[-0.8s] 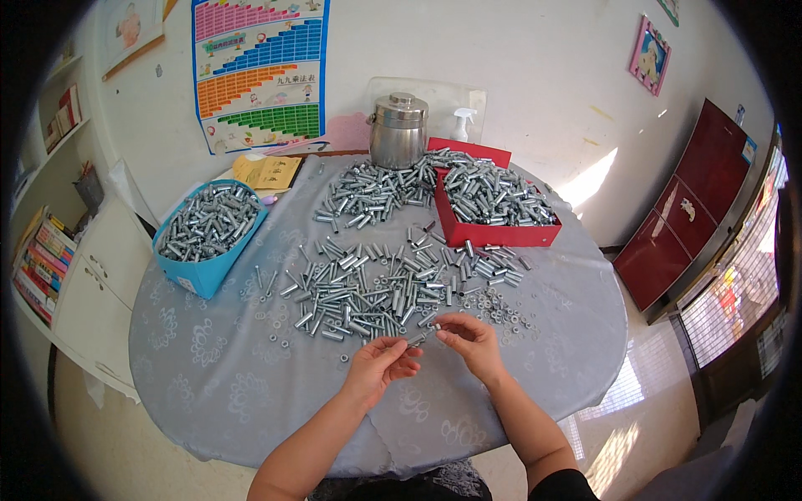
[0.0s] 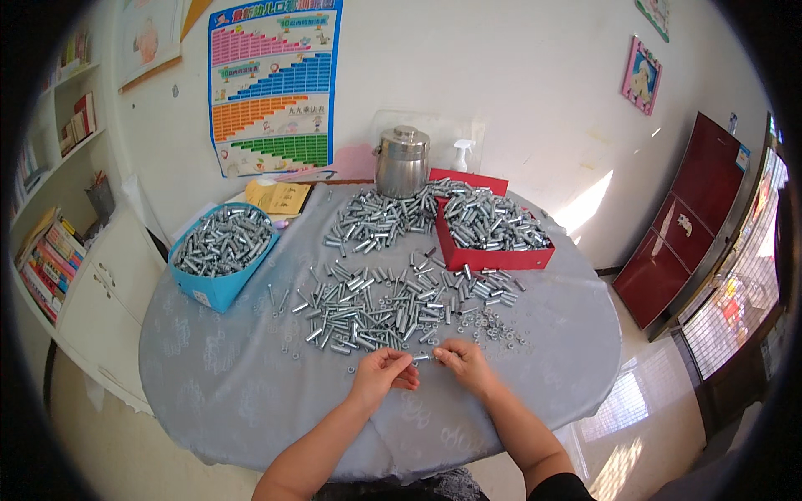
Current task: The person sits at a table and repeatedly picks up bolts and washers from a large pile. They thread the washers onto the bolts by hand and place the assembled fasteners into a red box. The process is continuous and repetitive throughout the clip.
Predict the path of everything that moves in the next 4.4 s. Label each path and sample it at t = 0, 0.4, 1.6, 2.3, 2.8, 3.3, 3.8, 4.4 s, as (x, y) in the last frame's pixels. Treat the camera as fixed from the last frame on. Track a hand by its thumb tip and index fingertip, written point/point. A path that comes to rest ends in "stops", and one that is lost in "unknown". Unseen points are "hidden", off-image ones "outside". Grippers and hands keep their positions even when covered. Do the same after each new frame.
silver expansion bolt with nut: (421, 358) (418, 352) (401, 339) (315, 325) (259, 313) (230, 276) hidden hidden
left hand: (407, 356)/(409, 360) (404, 351)/(407, 355) (392, 331)/(396, 337) (288, 319)/(297, 321) (243, 312)/(252, 310) (234, 281)/(231, 268) (339, 272)/(333, 246) (400, 257)/(395, 234)
right hand: (435, 353)/(433, 355) (442, 346)/(433, 344) (422, 335)/(415, 340) (336, 322)/(335, 327) (295, 334)/(293, 347) (400, 343)/(397, 351) (535, 260)/(531, 261) (537, 235)/(541, 228)

